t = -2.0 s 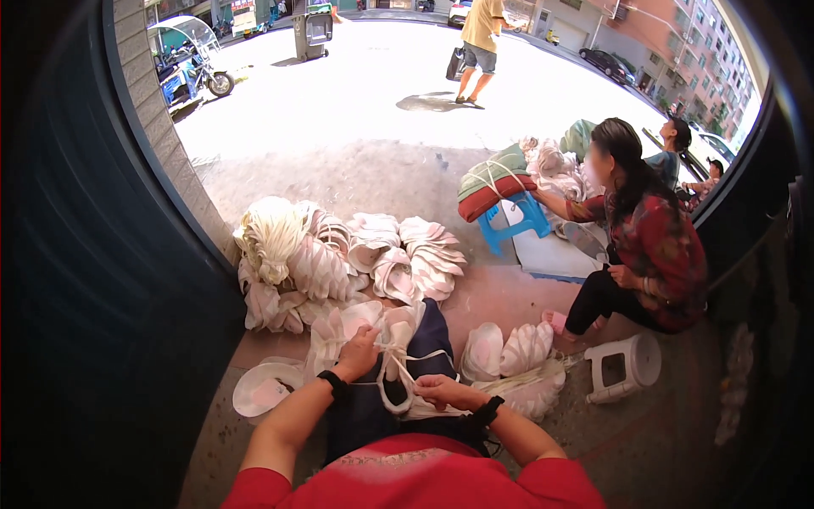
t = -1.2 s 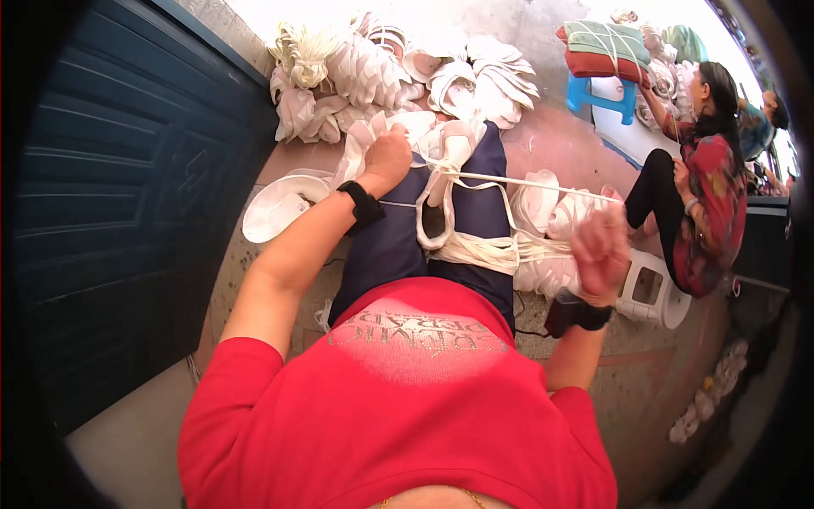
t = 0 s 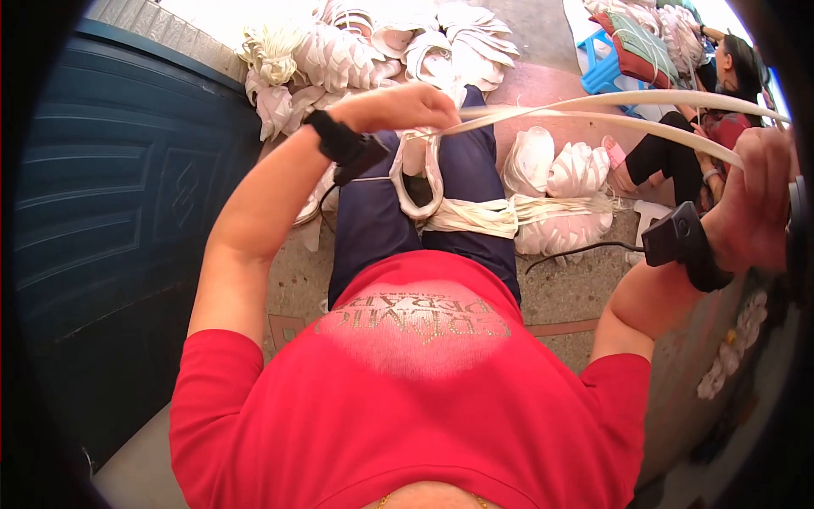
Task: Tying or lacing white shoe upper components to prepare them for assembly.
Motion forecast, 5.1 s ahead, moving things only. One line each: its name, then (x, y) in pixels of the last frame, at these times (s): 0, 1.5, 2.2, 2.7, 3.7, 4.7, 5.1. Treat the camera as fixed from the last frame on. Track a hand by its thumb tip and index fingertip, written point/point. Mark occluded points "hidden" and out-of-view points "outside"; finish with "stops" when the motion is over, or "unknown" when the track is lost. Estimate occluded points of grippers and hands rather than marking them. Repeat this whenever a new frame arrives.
white flat shoelace: (477, 121) (418, 136) (418, 136) (421, 136) (429, 137) (475, 139) (508, 141)
left hand: (450, 126)/(452, 132) (392, 140)/(392, 143) (396, 137)/(394, 139) (399, 137)/(399, 141) (414, 146)/(409, 140) (456, 138)/(456, 134) (446, 160)/(447, 150)

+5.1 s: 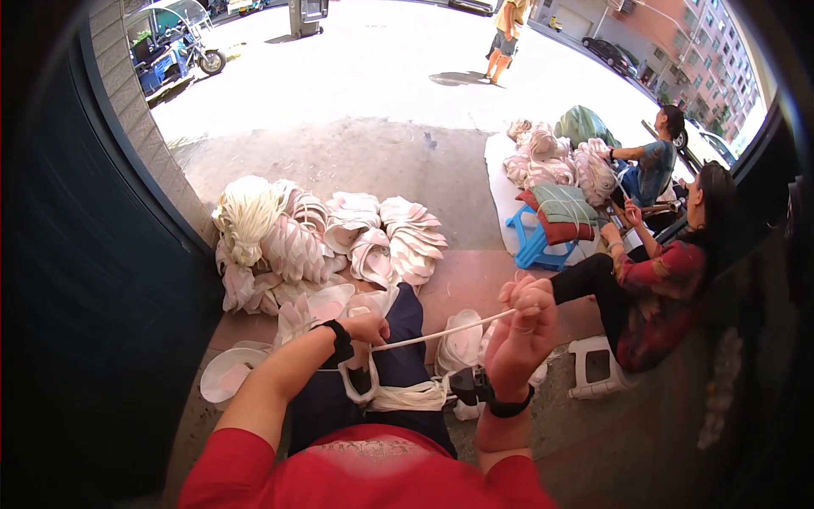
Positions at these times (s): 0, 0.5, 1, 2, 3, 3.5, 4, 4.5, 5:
white and pink shoe upper: (360, 356) (332, 348) (332, 348) (363, 339) stops
white flat shoelace: (426, 337) (408, 342) (363, 346) (367, 345) (360, 332) stops
left hand: (383, 347)/(384, 338) (346, 397)/(367, 404) (276, 461)/(300, 465) (372, 362)/(373, 362) (351, 364)/(361, 371) (352, 364)/(361, 370) (352, 364)/(361, 370) (351, 364)/(361, 370) (348, 336)/(350, 336)
right hand: (528, 307)/(514, 309) (597, 286)/(580, 289) (552, 305)/(539, 302) (508, 318)/(503, 306) (371, 343)/(370, 350) (375, 344)/(376, 349) (377, 348)/(377, 356) (366, 343)/(365, 350) (368, 344)/(367, 335)

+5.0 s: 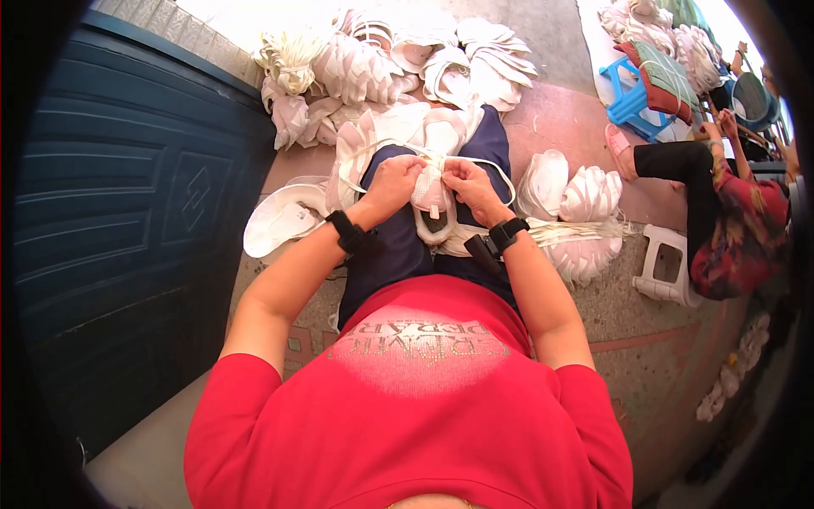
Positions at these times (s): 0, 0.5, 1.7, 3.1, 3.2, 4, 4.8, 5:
left hand: (419, 166)/(421, 167) (428, 175)/(428, 174) (337, 114)/(334, 113) (431, 172)/(427, 169) (432, 173)/(428, 170) (439, 178)/(433, 174) (440, 156)/(421, 155) (446, 159)/(429, 160)
right hand: (444, 177)/(442, 166) (447, 175)/(446, 168) (454, 191)/(456, 184) (456, 182)/(454, 173) (456, 181)/(454, 173) (461, 189)/(459, 181) (452, 180)/(449, 170) (438, 177)/(441, 165)

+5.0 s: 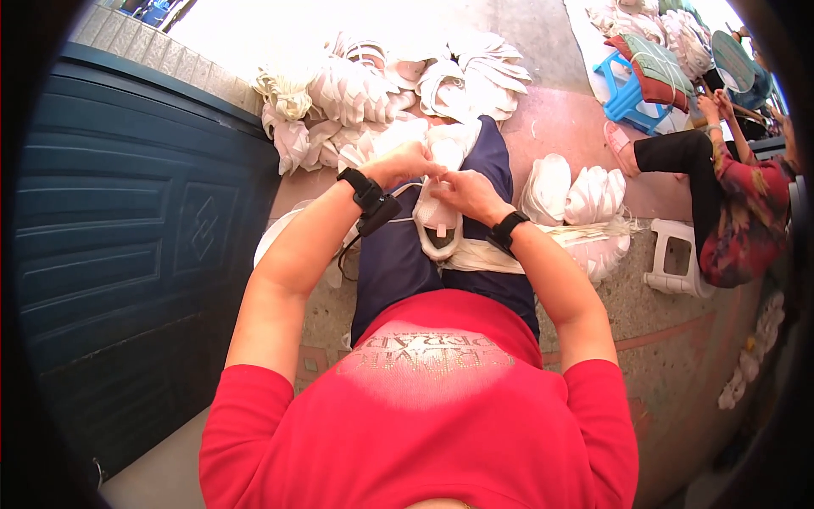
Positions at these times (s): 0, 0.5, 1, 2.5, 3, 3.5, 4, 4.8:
white flat shoelace: (430, 179) (429, 167) (437, 170) (431, 160) (431, 161) (438, 174) (443, 172) (448, 175)
left hand: (443, 174)/(427, 176) (426, 191)/(424, 189) (432, 200)/(431, 195) (431, 188)/(426, 187) (437, 190)/(431, 193) (437, 191)/(435, 190) (441, 188)/(435, 190) (444, 189)/(440, 190)
right hand: (437, 192)/(439, 180) (445, 165)/(451, 177) (447, 176)/(452, 182) (436, 159)/(445, 167) (435, 160)/(442, 168) (453, 201)/(454, 196) (468, 204)/(461, 193) (467, 196)/(453, 175)

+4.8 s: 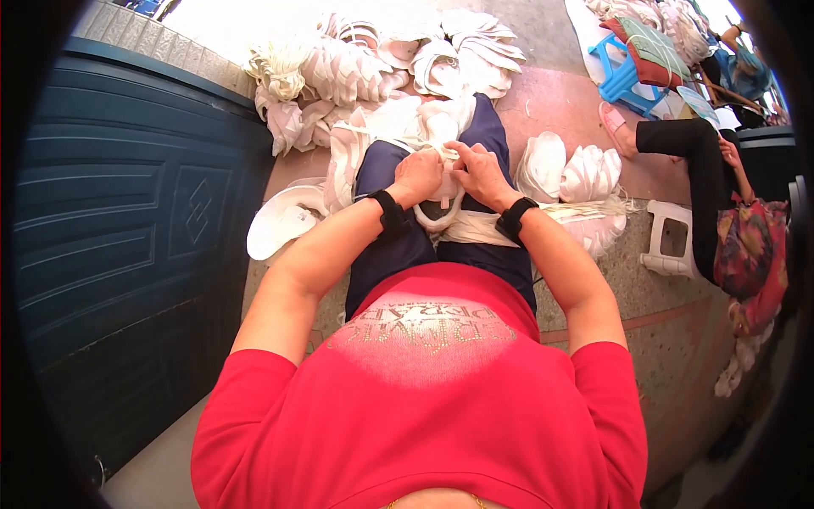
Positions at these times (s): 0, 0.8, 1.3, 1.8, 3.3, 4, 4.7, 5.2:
white flat shoelace: (443, 150) (436, 156) (431, 161) (433, 156) (440, 163) (435, 156) (431, 164) (432, 157)
left hand: (439, 164)/(434, 166) (365, 121)/(370, 124) (252, 169)/(247, 165) (416, 154)/(417, 148) (425, 164)/(423, 164) (418, 149)/(414, 148) (414, 169)/(407, 170) (404, 150)/(401, 148)
right hand: (462, 171)/(447, 149) (603, 214)/(598, 206) (576, 198)/(579, 185) (455, 170)/(458, 166) (462, 185)/(465, 180) (463, 170)/(465, 172) (466, 179)/(473, 181) (519, 177)/(520, 170)

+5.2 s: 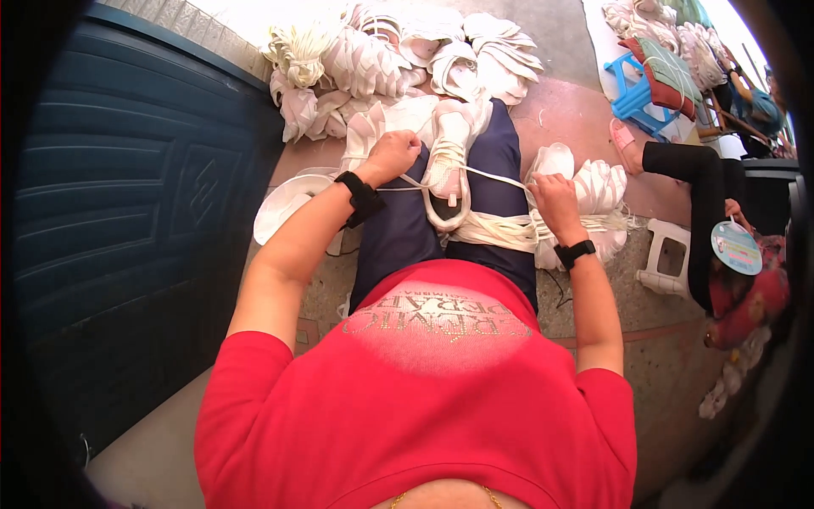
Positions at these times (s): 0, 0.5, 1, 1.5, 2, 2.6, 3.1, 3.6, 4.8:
left hand: (420, 149)/(417, 146) (441, 161)/(438, 158) (432, 151)/(434, 144) (431, 147)/(429, 143) (440, 152)/(438, 143) (441, 159)/(445, 152) (426, 178)/(419, 171) (372, 158)/(374, 159) (414, 162)/(416, 168)
right hand: (530, 186)/(531, 178) (467, 170)/(471, 174) (467, 171)/(472, 177) (463, 173)/(471, 179) (462, 172)/(468, 176) (508, 174)/(504, 173) (477, 179)/(473, 164) (547, 169)/(538, 163) (475, 176)/(478, 182)

